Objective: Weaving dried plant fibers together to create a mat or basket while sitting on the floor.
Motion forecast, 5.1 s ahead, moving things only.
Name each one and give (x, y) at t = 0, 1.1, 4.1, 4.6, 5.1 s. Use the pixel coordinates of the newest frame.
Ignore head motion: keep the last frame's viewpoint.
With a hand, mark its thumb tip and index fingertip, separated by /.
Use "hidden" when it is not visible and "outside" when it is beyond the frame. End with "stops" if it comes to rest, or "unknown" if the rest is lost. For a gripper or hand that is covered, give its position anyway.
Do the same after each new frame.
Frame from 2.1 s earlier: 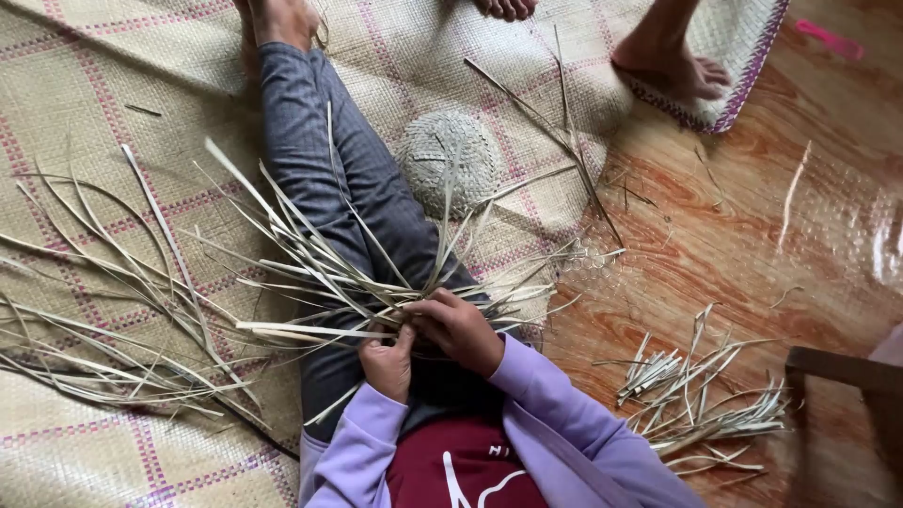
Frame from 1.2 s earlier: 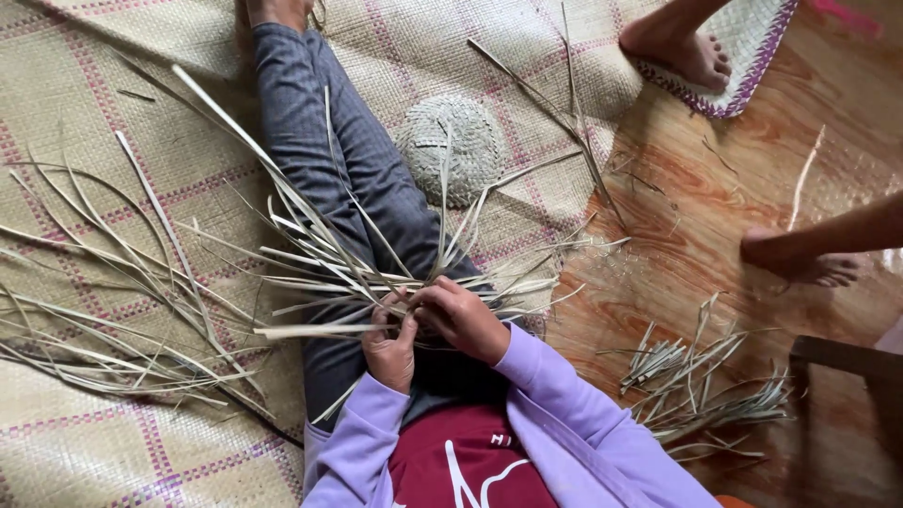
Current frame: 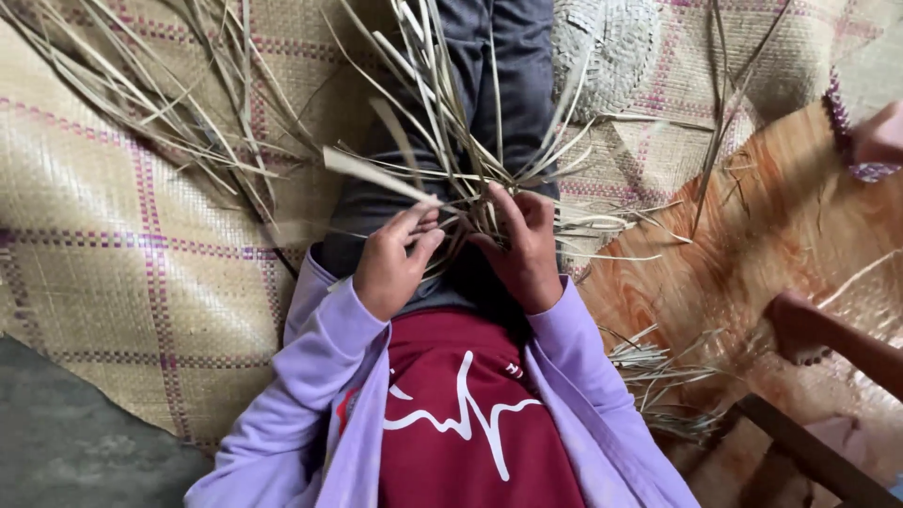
partly woven dried-fiber basket with loose strands: (477, 209) (486, 207) (533, 193) stops
left hand: (441, 231)/(438, 204) (396, 219)/(397, 213) unknown
right hand: (468, 233)/(492, 184) (471, 230)/(483, 192) (444, 299)/(421, 284) (440, 296)/(417, 281) (461, 296)/(441, 278)

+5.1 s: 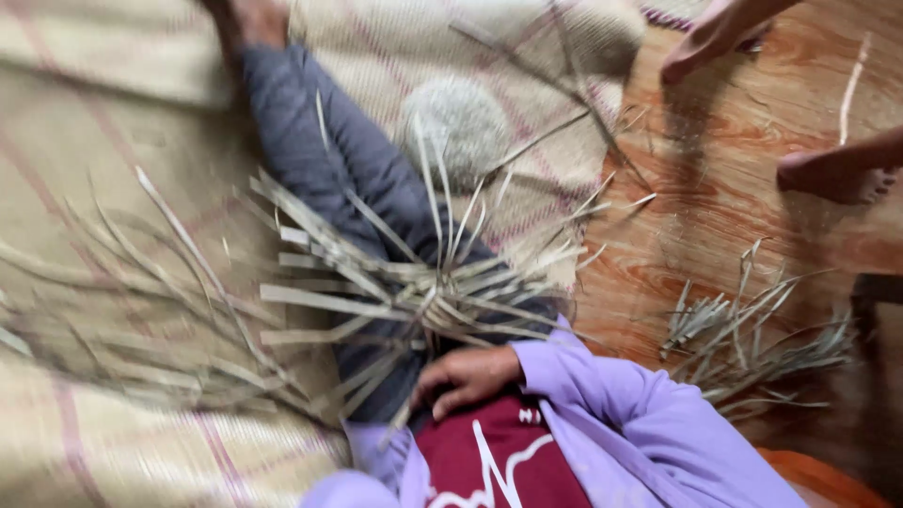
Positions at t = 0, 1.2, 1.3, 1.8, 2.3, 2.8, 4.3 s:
partly woven dried-fiber basket with loose strands: (435, 301) (400, 316) (398, 316) (418, 319) (428, 311) (413, 311) (425, 312)
right hand: (439, 418)/(420, 412) (388, 330)/(386, 321) (388, 329)/(385, 327) (410, 352)/(411, 352) (437, 332)/(442, 326) (404, 322)/(405, 320) (422, 329)/(429, 322)

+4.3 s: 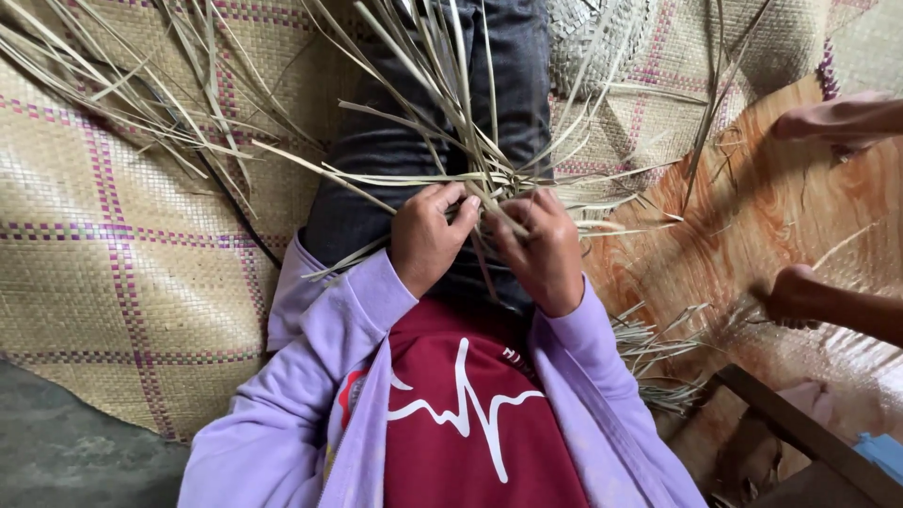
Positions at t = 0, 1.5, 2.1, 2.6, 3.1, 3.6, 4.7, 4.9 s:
partly woven dried-fiber basket with loose strands: (490, 196) (492, 197) (496, 202) (499, 197) (503, 202) (497, 195) (502, 203) (512, 206)
left hand: (477, 203)/(470, 208) (487, 199)/(476, 205) (486, 199)/(478, 196) (489, 198)/(474, 203) (494, 197)/(482, 206) (497, 201)/(482, 204) (503, 200)/(486, 205) (492, 200)/(487, 203)
right hand: (489, 215)/(498, 213) (493, 222)/(504, 223) (499, 177)/(501, 166) (499, 236)/(499, 225) (507, 226)/(518, 222) (509, 200)/(505, 184) (510, 230)/(513, 225) (608, 287)/(583, 274)

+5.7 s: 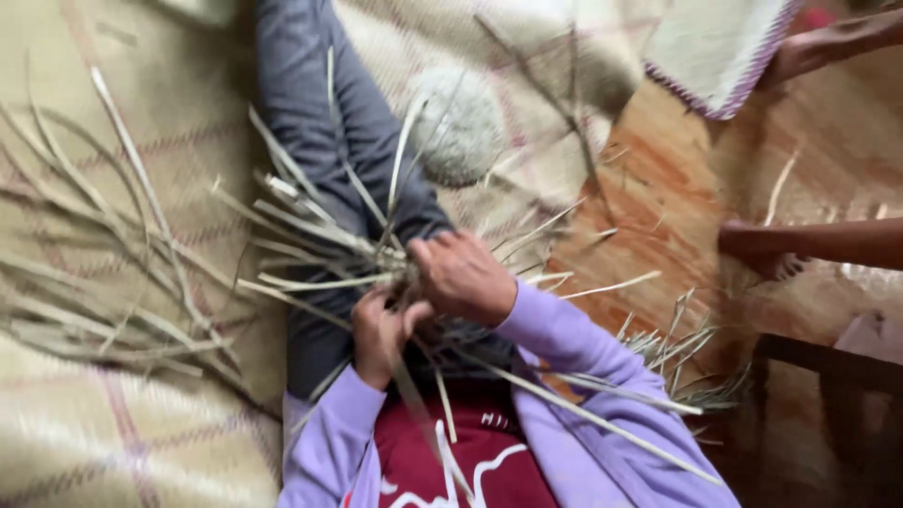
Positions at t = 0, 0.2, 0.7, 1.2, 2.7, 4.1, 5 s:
partly woven dried-fiber basket with loose strands: (401, 271) (392, 282) (412, 247) (413, 248) (394, 276) (396, 282) (404, 281)
left hand: (425, 295)/(413, 293) (411, 284)/(402, 295) (386, 213)/(392, 248) (396, 311)/(416, 318) (372, 281)/(369, 285) (402, 282)/(385, 288) (403, 279)/(392, 289)
right hand: (404, 330)/(417, 251) (402, 369)/(389, 243) (445, 257)/(435, 223) (449, 261)/(438, 230) (431, 257)/(412, 245) (409, 286)/(404, 285) (417, 267)/(417, 268)

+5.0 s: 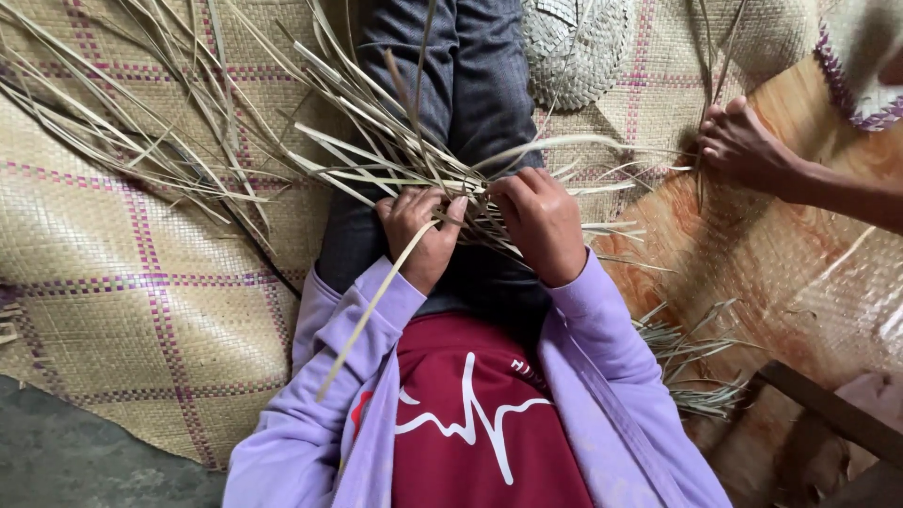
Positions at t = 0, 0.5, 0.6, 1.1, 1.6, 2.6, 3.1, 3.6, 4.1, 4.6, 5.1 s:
left hand: (469, 199)/(453, 205) (467, 200)/(459, 197) (469, 197)/(461, 195) (475, 194)/(467, 197) (476, 195)/(464, 196) (357, 54)/(321, 27) (439, 234)/(426, 224) (429, 187)/(428, 203) (361, 199)/(368, 191) (425, 205)/(426, 199) (462, 222)/(447, 191)
right hand: (492, 192)/(494, 193) (479, 202)/(484, 193) (482, 206)/(487, 198) (557, 196)/(557, 191) (475, 263)/(473, 259) (473, 240)/(491, 202) (439, 268)/(462, 146) (474, 230)/(490, 164) (484, 223)/(490, 177) (483, 219)/(488, 172) (486, 209)/(496, 167)

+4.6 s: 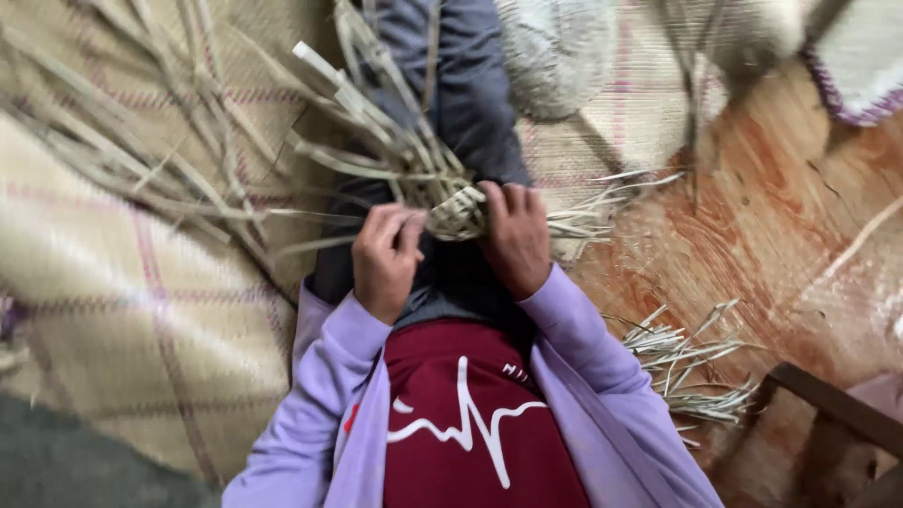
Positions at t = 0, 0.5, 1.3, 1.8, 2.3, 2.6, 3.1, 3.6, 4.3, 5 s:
partly woven dried-fiber basket with loose strands: (451, 206) (464, 201) (471, 196) (474, 195) (476, 199) (460, 204) (467, 213) (449, 207) (449, 210) (426, 218)
left hand: (419, 219)/(420, 214) (455, 235)/(440, 205) (265, 219)/(261, 167) (444, 220)/(431, 222) (493, 203)/(432, 124) (466, 147)/(404, 84) (187, 47)/(58, 30) (435, 212)/(423, 210) (382, 199)/(376, 148) (128, 249)/(113, 238)
right hand: (478, 232)/(480, 186) (481, 222)/(487, 181) (493, 213)/(498, 178) (503, 201)/(498, 173) (491, 195)/(491, 180) (487, 204)/(483, 189) (467, 267)/(496, 171) (447, 251)/(467, 166) (450, 253)/(477, 170) (447, 293)/(428, 284)

